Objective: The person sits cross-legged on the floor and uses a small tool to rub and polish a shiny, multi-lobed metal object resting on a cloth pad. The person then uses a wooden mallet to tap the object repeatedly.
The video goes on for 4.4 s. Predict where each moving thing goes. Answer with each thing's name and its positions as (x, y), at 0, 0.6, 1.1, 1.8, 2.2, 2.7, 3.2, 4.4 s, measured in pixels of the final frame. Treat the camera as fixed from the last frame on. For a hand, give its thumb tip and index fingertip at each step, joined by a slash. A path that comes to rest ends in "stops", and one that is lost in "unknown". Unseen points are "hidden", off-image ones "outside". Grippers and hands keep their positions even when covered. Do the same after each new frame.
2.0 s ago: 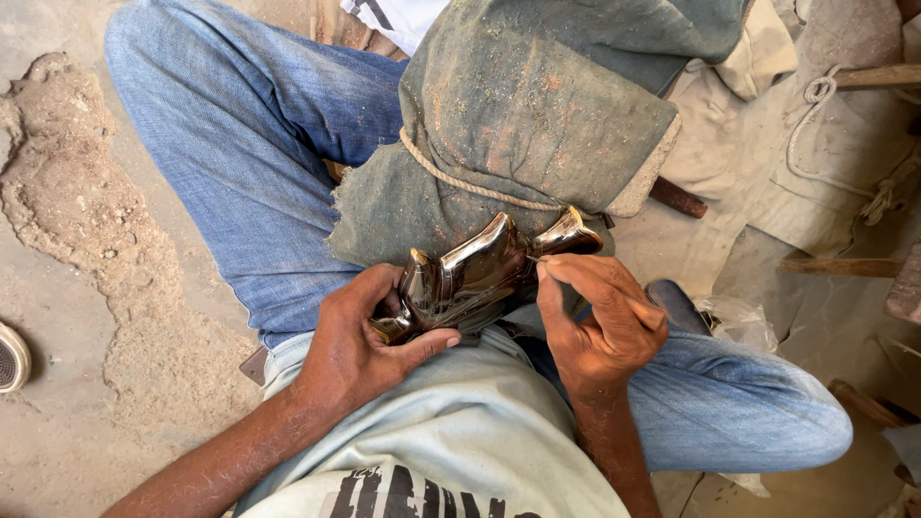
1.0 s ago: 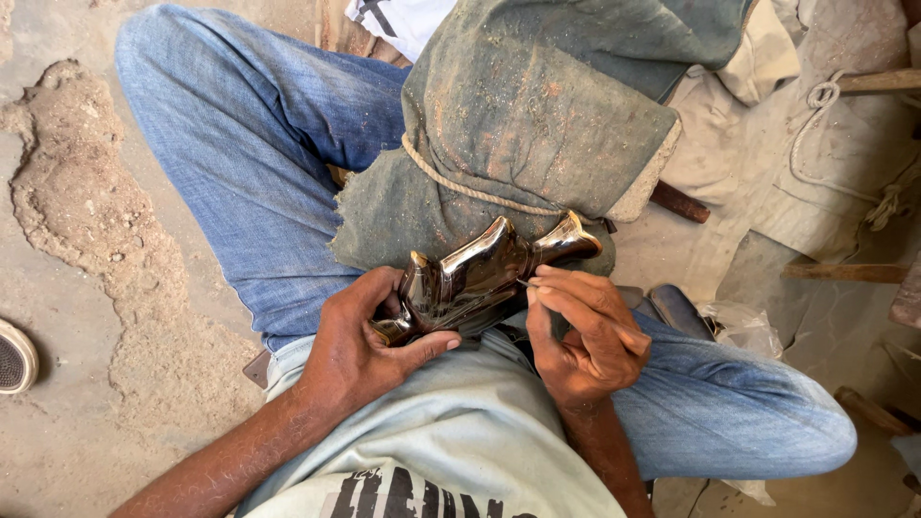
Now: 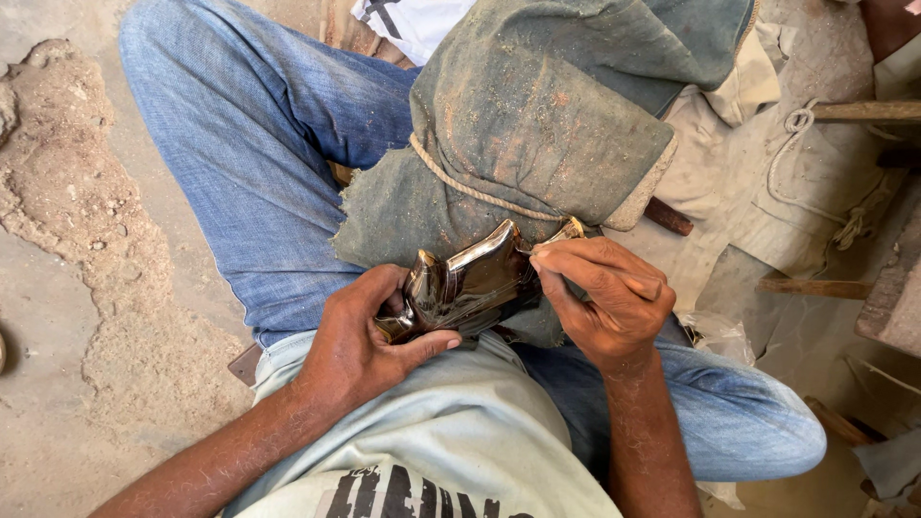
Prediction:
shiny multi-lobed metal vase: (479, 281) (481, 279) (481, 280) (485, 279) (474, 272) (487, 224) (532, 225) (522, 251)
small thin metal tool: (527, 253) (536, 273) (533, 265) (533, 279) (550, 286) (574, 311) (565, 302) (561, 373)
left hand: (453, 348)/(420, 290) (454, 349)/(419, 292) (454, 351)/(421, 288) (458, 348)/(419, 292) (446, 343)/(418, 293) (459, 287)/(438, 250) (468, 278)/(444, 263) (579, 178)/(544, 154)
right hand: (537, 262)/(546, 254) (541, 283)/(555, 276) (536, 277)/(550, 270) (536, 289)/(547, 287) (552, 292)/(572, 294) (579, 321)/(597, 315) (573, 311)/(590, 301) (555, 384)/(575, 374)

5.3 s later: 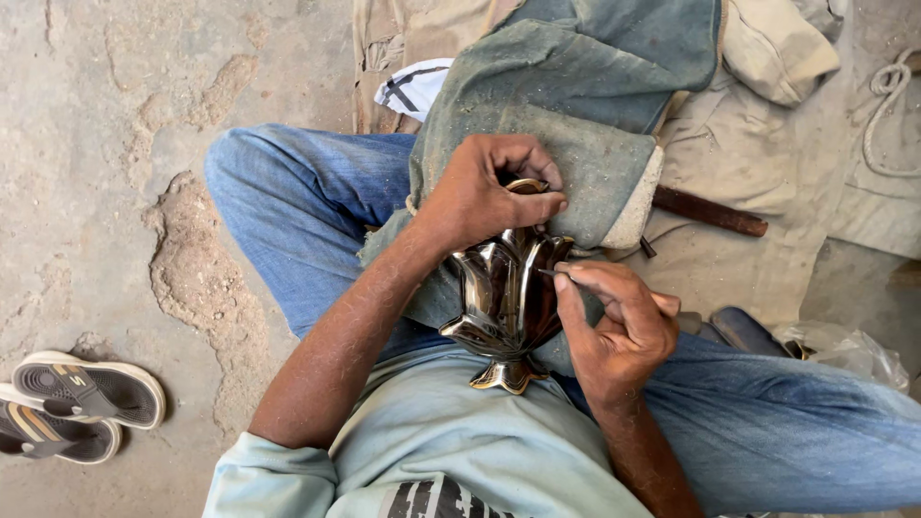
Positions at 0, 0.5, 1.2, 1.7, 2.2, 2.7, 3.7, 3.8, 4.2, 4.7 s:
small thin metal tool: (553, 273) (542, 274) (562, 283) (559, 285) (557, 291) (555, 287) (558, 266) (558, 261) (552, 254) (548, 255)
right hand: (560, 278)/(577, 266) (547, 283)/(562, 273) (561, 284)/(578, 269) (570, 293)/(584, 282) (566, 295)/(581, 287) (561, 293)/(578, 281) (563, 275)/(581, 264) (562, 271)/(578, 260) (555, 264)/(571, 251) (552, 265)/(567, 254)

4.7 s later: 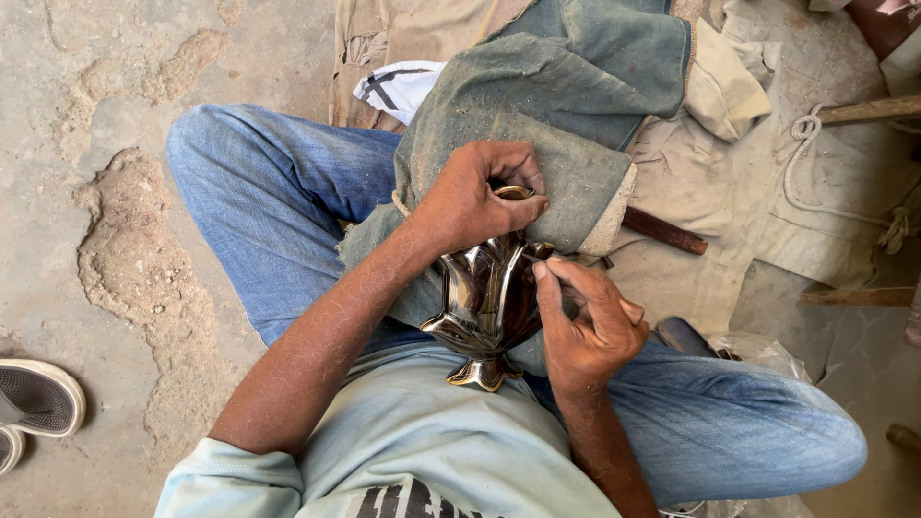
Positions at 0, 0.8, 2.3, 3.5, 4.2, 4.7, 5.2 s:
small thin metal tool: (537, 259) (526, 274) (518, 304) (511, 327) (508, 337) (505, 348) (514, 347)
right hand: (539, 270)/(556, 259) (531, 282)/(544, 273) (520, 310)/(532, 305) (516, 333)/(527, 327) (515, 343)/(524, 337) (510, 354)/(520, 350) (519, 353)/(529, 350)

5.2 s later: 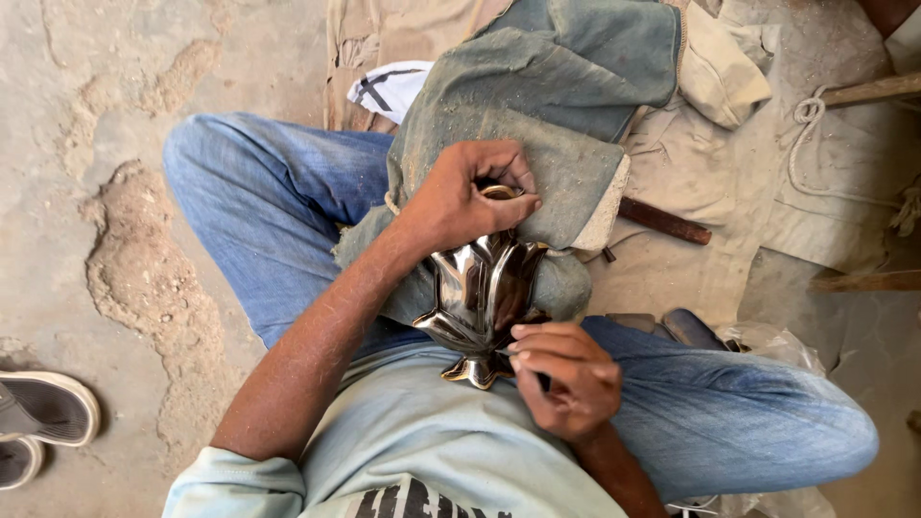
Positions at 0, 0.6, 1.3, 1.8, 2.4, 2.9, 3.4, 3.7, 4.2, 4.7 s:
shiny multi-lobed metal vase: (482, 289) (494, 291) (514, 321) (513, 325) (511, 326) (511, 327) (509, 327) (507, 331) (511, 333) (512, 337)
small thin metal tool: (508, 351) (548, 299) (552, 291) (543, 293) (535, 286) (533, 287) (529, 296) (526, 314) stops
left hand: (532, 206)/(523, 199) (541, 207)/(526, 203) (493, 285)/(483, 273) (477, 308)/(475, 293) (474, 307)/(474, 292) (474, 305)/(475, 292) (476, 304)/(477, 291) (476, 308)/(476, 295) (482, 323)/(482, 307) (480, 322)/(480, 308)
right hand: (514, 356)/(523, 354) (555, 307)/(571, 296) (561, 298)/(579, 288) (553, 299)/(567, 289) (543, 293)/(553, 282) (542, 295)/(551, 286) (536, 302)/(546, 294) (537, 317)/(549, 311) (541, 320)/(551, 308) (538, 314)/(547, 301)

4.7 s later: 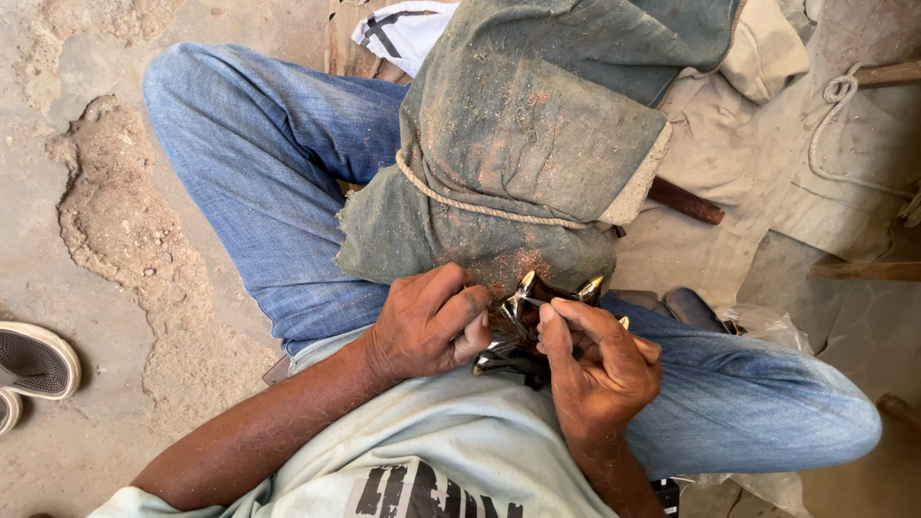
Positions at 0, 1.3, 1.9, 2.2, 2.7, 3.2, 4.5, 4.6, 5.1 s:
left hand: (480, 310)/(483, 297) (477, 305)/(482, 293) (475, 302)/(480, 286) (475, 301)/(480, 287) (474, 300)/(479, 286) stops
right hand: (547, 308)/(558, 295) (550, 317)/(566, 312) (534, 314)/(547, 307) (535, 311)/(546, 303) (531, 316)/(540, 307) (534, 320)/(540, 310) (549, 305)/(563, 299) (548, 307)/(562, 301) (538, 313)/(551, 308)

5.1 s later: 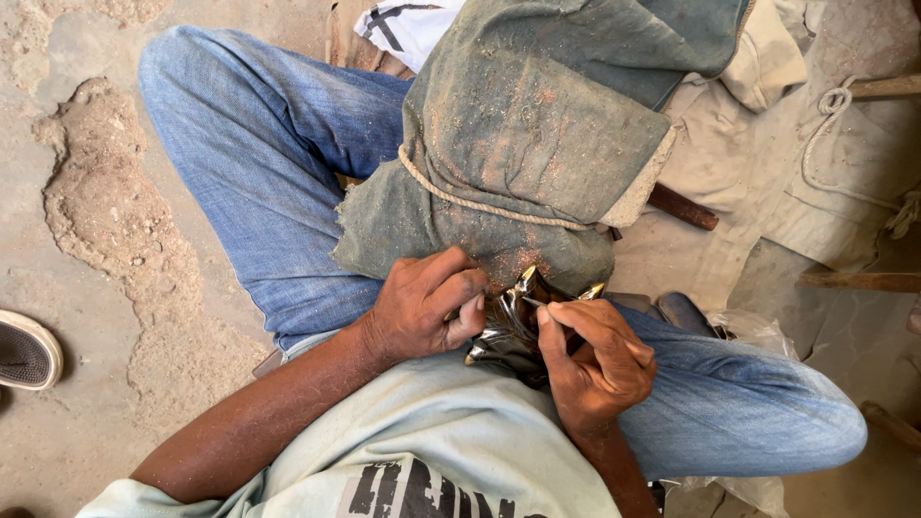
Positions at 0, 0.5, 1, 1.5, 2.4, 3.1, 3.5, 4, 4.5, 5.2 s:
shiny multi-lobed metal vase: (512, 324) (530, 302) (527, 299) (525, 299) (525, 299) (523, 298) (527, 298) (582, 272) (577, 248) (572, 253)
small thin metal tool: (537, 302) (589, 293) (566, 266) (563, 266) (558, 274) (555, 285) (570, 303) (589, 325) (522, 366) (619, 306)
left hand: (473, 292)/(482, 281) (528, 246)/(529, 228) (522, 238)/(524, 222) (523, 237)/(522, 223) (522, 236)/(524, 220) (522, 235)/(521, 219) (524, 230)/(524, 216) (652, 172)/(649, 151) (680, 164)/(646, 161) (682, 160)/(654, 158)
right hand: (542, 311)/(556, 306) (576, 291)/(604, 281) (570, 273)/(590, 265) (568, 272)/(586, 265) (562, 283)/(579, 277) (560, 292)/(576, 287) (577, 310)/(597, 305) (597, 336)/(621, 333) (530, 371)/(547, 359) (634, 314)/(655, 310)

